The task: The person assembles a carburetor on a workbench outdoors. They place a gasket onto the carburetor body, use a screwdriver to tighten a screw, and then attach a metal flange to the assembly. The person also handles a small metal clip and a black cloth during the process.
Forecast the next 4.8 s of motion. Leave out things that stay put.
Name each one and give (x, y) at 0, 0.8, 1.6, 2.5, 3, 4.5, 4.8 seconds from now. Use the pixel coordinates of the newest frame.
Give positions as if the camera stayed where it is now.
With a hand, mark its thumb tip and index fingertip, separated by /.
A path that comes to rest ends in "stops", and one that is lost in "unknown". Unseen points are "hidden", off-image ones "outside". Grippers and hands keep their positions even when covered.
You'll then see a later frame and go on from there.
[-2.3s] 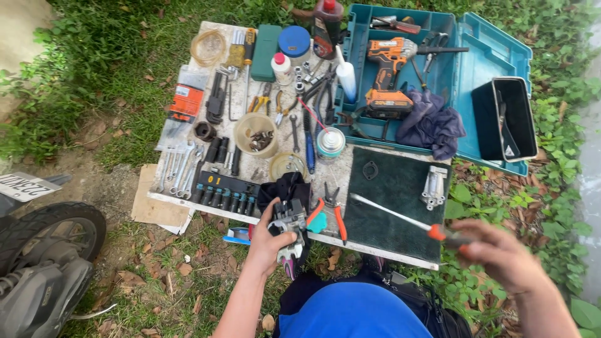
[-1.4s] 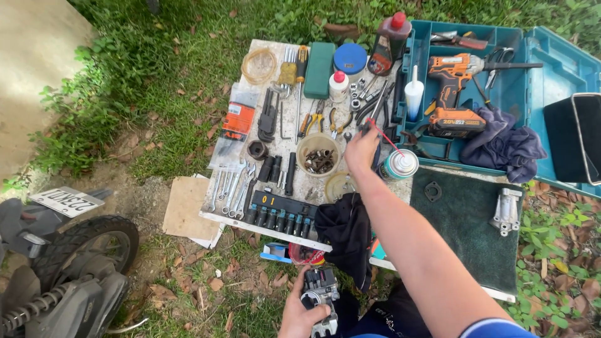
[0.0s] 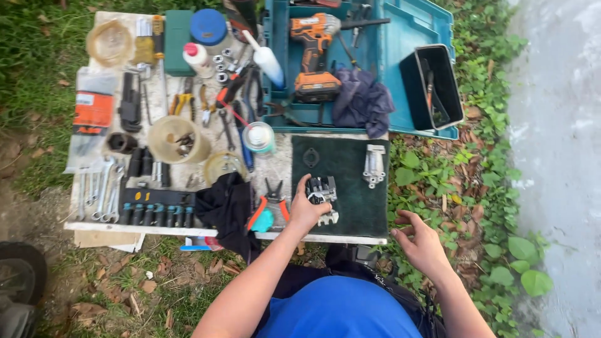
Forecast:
metal carburetor body: (322, 196) (347, 161) (352, 165) stops
left hand: (334, 211)/(313, 176) (358, 166)/(325, 144) (330, 223)/(328, 220) (322, 222)/(319, 221) (328, 221)/(318, 220) (346, 186)/(337, 184) (342, 220)/(328, 208)
right hand: (392, 231)/(397, 212) (404, 236)/(402, 220) (352, 217)/(345, 208) (353, 217)/(349, 217) (353, 220)/(350, 218) (364, 214)/(386, 207) (368, 213)/(387, 203)

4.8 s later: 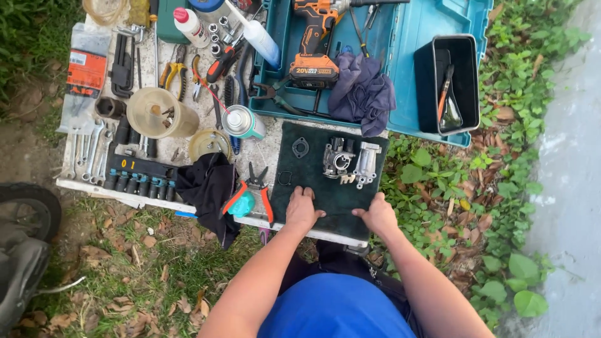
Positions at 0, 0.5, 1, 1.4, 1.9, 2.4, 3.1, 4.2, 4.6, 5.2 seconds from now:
metal carburetor body: (339, 161) (339, 161) (339, 161) (339, 161) (339, 161) (338, 156) (320, 190) (304, 234) (305, 235) (306, 228)
thin black rubber gasket: (285, 177) (285, 177) (298, 187) (311, 196) (328, 208) (361, 215) (367, 214) (315, 249) (336, 241) (311, 242)
left hand: (324, 215)/(312, 200) (316, 225)/(322, 197) (294, 191)/(299, 181) (291, 182)/(292, 175) (326, 208)/(327, 200) (353, 171)/(321, 143) (311, 191)/(320, 170) (286, 240)/(322, 217) (290, 243)/(317, 218) (305, 244)/(316, 216)
right hand: (351, 212)/(374, 204) (335, 230)/(332, 206) (343, 231)/(347, 217) (338, 243)/(338, 234) (335, 216)/(333, 206) (359, 213)/(357, 213) (374, 212)/(372, 212) (319, 263)/(324, 259) (345, 250)/(352, 254) (311, 238)/(318, 236)

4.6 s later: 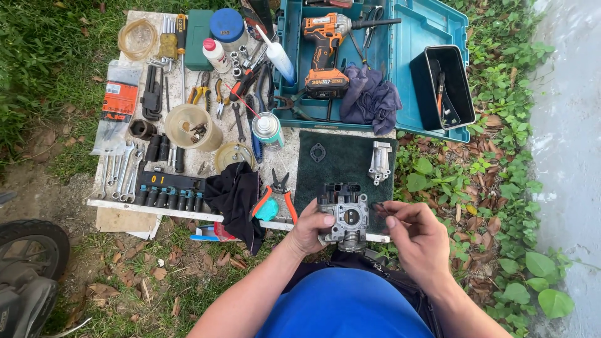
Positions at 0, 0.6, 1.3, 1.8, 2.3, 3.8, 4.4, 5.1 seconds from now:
thin black rubber gasket: (379, 209) (356, 214) (353, 219) (356, 220) (356, 221) (359, 222) (356, 220) (354, 214)
left hand: (336, 221)/(355, 200) (346, 224)/(352, 199) (345, 234)/(353, 202) (343, 232)/(361, 207) (355, 240)/(358, 208) (360, 233)/(363, 208) (361, 230)/(361, 201) (352, 217)/(348, 200)
right hand: (387, 220)/(394, 222) (355, 211)/(361, 209) (368, 230)/(367, 208) (361, 227)/(367, 209) (377, 224)/(382, 203) (366, 211)/(365, 197) (362, 212)/(356, 191) (360, 221)/(354, 197)

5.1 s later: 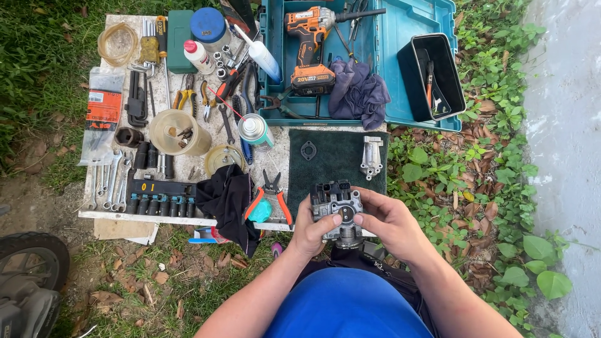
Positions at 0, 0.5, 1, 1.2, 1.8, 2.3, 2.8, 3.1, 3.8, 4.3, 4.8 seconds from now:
metal carburetor body: (338, 212) (338, 213) (341, 215) (343, 215) (348, 213) (343, 225) (320, 234) (339, 237) (354, 234) (304, 208) (301, 211)
thin black rubber gasket: (346, 214) (346, 214) (348, 218) (350, 217) (356, 215) (351, 226) (325, 230) (345, 235) (360, 233) (311, 207) (309, 212)
silver metal intake flange: (372, 156) (372, 156) (372, 156) (372, 156) (372, 156) (372, 156) (372, 156) (370, 156) (369, 162) (344, 219) (335, 226)
left hand: (344, 217)/(339, 200) (338, 215)/(336, 202) (344, 205)/(340, 206) (346, 206)/(340, 204) (348, 226)/(343, 200) (342, 227)/(345, 198) (324, 228)/(324, 219) (345, 233)/(342, 226) (364, 231)/(361, 222) (274, 205)/(284, 197) (290, 209)/(294, 210)
right hand: (352, 221)/(345, 197) (350, 229)/(346, 196) (354, 217)/(349, 201) (357, 209)/(352, 203) (355, 228)/(357, 202) (353, 220)/(348, 217) (373, 169)/(385, 161) (360, 163)/(382, 154) (359, 168)/(374, 160) (357, 242)/(355, 202) (346, 248)/(349, 218)

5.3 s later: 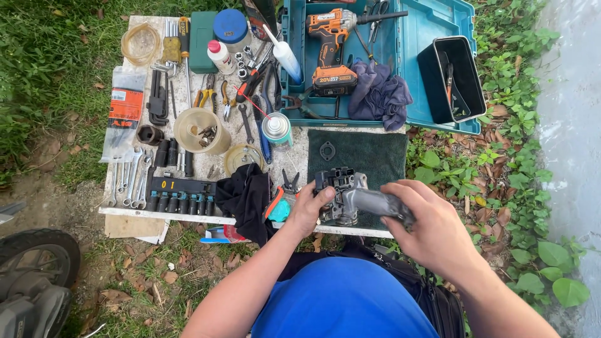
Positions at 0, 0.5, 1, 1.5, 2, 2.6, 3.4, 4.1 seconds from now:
silver metal intake flange: (374, 203) (355, 202) (353, 203) (344, 190) (353, 180) (360, 183) (376, 181) (362, 174)
left hand: (332, 190)/(337, 189) (329, 189)/(333, 191) (330, 194)/(332, 194) (335, 200)/(337, 198) (338, 191)/(342, 192) (341, 190)/(343, 193) (347, 189)/(338, 185) (362, 197)/(351, 173)
right hand: (387, 223)/(384, 188) (369, 213)/(370, 181) (365, 212)/(368, 181) (350, 199)/(357, 170) (350, 211)/(354, 178) (346, 204)/(351, 187) (349, 206)/(350, 192) (350, 211)/(352, 183)

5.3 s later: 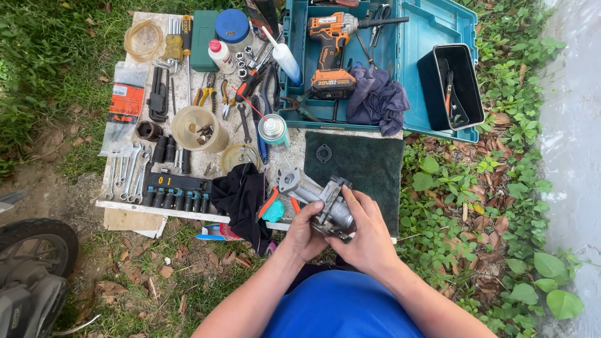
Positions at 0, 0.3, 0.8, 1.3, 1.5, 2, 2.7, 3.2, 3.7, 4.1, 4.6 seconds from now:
metal carburetor body: (336, 208) (326, 224) (288, 228) (234, 233) (224, 231) (203, 230) (161, 265) (164, 266) (168, 220) (191, 210) (181, 214)
silver metal intake flange: (302, 187) (293, 207) (255, 214) (200, 225) (191, 224) (169, 222) (122, 261) (125, 262) (133, 215) (160, 201) (146, 205)
black cloth: (240, 199) (240, 199) (240, 199) (232, 192) (232, 193) (217, 189) (138, 194) (160, 206) (148, 190) stops
left hand: (324, 203)/(334, 201) (314, 220)/(329, 211) (273, 225)/(296, 208) (218, 234)/(243, 214) (209, 231)/(235, 214) (184, 233)/(214, 211) (137, 274)/(162, 246) (142, 274)/(164, 249) (154, 210)/(164, 215) (182, 201)/(193, 200) (169, 205)/(184, 200)
right hand: (329, 242)/(344, 188) (324, 254)/(331, 203) (313, 199)/(309, 190) (257, 179)/(252, 173) (262, 185)/(261, 186) (245, 214)/(245, 182) (181, 200)/(192, 196) (213, 227)/(202, 200) (243, 183)/(230, 169) (259, 160)/(253, 153) (256, 159)/(257, 157)

